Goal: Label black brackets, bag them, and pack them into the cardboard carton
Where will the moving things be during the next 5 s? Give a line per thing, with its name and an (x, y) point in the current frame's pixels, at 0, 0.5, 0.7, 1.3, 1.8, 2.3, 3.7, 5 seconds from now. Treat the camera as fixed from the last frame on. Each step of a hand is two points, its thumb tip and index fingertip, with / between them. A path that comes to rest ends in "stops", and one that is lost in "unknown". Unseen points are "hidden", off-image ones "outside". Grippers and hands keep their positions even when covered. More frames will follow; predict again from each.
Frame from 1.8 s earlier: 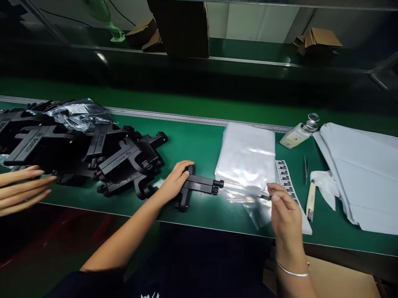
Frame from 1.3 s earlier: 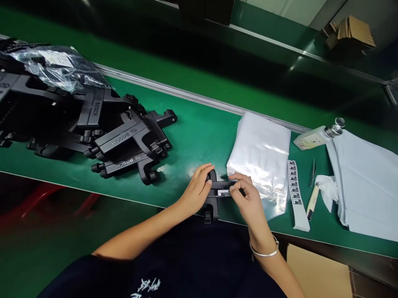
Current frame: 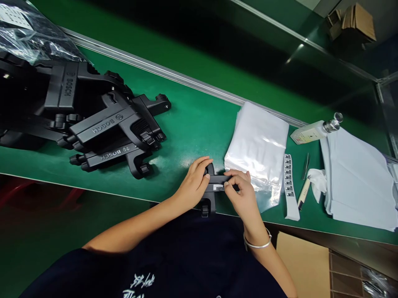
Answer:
black plastic bracket: (213, 185) (213, 182) (213, 182) (217, 184) (215, 185) (264, 203) (257, 206) (225, 193)
small black and white label: (218, 187) (220, 187) (221, 187) (223, 187) (220, 188) (261, 210) (259, 212) (226, 197)
clear plastic bag: hidden hidden hidden hidden hidden hidden (214, 138) (196, 142)
left hand: (207, 174)/(213, 162) (211, 200)/(220, 193) (210, 201)/(218, 194) (211, 202)/(228, 193) (191, 182)/(193, 163) (268, 187)/(270, 169) (234, 164)/(232, 170) (203, 175)/(210, 171)
right hand: (226, 183)/(229, 191) (226, 183)/(229, 190) (227, 182)/(229, 191) (234, 187)/(231, 180) (226, 197)/(227, 175) (277, 223)/(270, 198) (278, 227)/(262, 208) (242, 205)/(233, 200)

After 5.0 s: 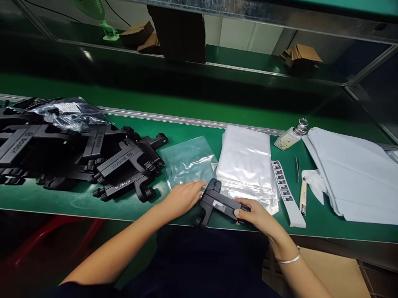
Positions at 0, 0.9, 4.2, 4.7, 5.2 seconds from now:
black plastic bracket: (121, 161) (121, 161) (138, 157) (220, 198) (241, 202)
clear plastic bag: (188, 163) (209, 195) hidden hidden hidden
left hand: (198, 190)/(204, 186) (236, 224)/(253, 219) (135, 164)/(122, 142) (205, 206)/(215, 175) (232, 221)/(238, 187)

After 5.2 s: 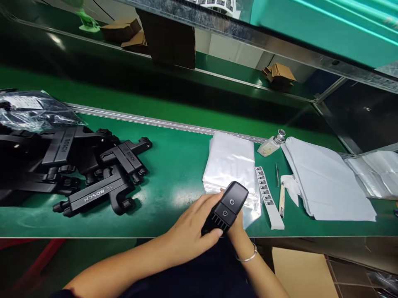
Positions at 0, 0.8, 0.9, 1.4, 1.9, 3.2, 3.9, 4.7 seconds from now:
black plastic bracket: (226, 210) (198, 204) (197, 204) (199, 203) (205, 212) (195, 204) (193, 196) (201, 194)
left hand: (218, 231)/(224, 195) (181, 198)/(185, 186) (182, 202)/(186, 187) (184, 211)/(188, 189) (181, 224)/(191, 196) (180, 206)/(181, 188) (182, 188)/(183, 182) (183, 181)/(191, 177)

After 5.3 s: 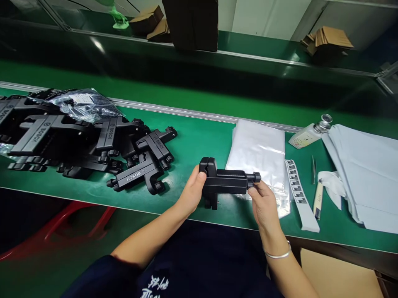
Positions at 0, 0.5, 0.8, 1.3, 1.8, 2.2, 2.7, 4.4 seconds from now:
black plastic bracket: (223, 182) (208, 173) (209, 173) (236, 188) (234, 195) (241, 199) (232, 198) (215, 174)
left hand: (204, 171)/(211, 167) (193, 157)/(210, 164) (192, 157)/(209, 167) (232, 198)/(230, 158) (230, 187)/(232, 165) (216, 212)/(217, 171) (210, 188)/(220, 180) unknown
right hand: (249, 184)/(246, 178) (213, 203)/(216, 180) (213, 202)/(217, 178) (247, 179)/(231, 180) unknown

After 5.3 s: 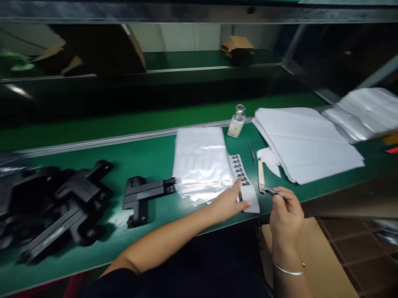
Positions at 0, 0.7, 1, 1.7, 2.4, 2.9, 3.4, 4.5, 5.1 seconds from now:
black plastic bracket: (144, 194) (145, 202) (139, 206) (138, 206) stops
small black and white label: (269, 191) (159, 201) (154, 206) stops
left hand: (250, 206)/(246, 185) (144, 203)/(151, 190) (143, 205)/(150, 191) (144, 205)/(150, 191) (143, 205)/(149, 191) (144, 205)/(150, 191) (144, 205)/(150, 191) (147, 220)/(155, 209) (147, 222)/(155, 212)
right hand: (266, 193)/(264, 193) (168, 193)/(170, 198) (161, 198)/(162, 203) (161, 198)/(162, 203) (161, 198)/(162, 204) (161, 198)/(162, 204) (161, 198)/(162, 204) (160, 199)/(162, 205) (166, 191)/(165, 199)

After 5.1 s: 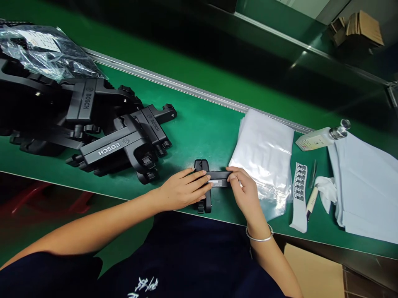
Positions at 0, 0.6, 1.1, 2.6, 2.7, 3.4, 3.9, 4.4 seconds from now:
black plastic bracket: (210, 180) (215, 181) (216, 183) (217, 180) (217, 180) (221, 182) (216, 184) (215, 186)
small black and white label: (215, 183) (215, 184) (217, 185) (220, 184) (220, 184) hidden hidden (225, 191)
cream utility knife: (312, 200) (312, 200) (318, 200) (258, 209) (258, 209) (287, 194) (309, 183) (309, 183)
left hand: (204, 195)/(212, 188) (200, 192)/(212, 180) (201, 183)/(216, 174) (211, 181)/(220, 179) (211, 181)/(221, 179) (221, 183)/(220, 183) (219, 183)/(220, 186) (201, 182)/(212, 173)
right hand: (232, 176)/(228, 183) (258, 183)/(254, 180) (319, 208)/(320, 211) (240, 196)/(239, 198) (239, 196)/(239, 197) unknown

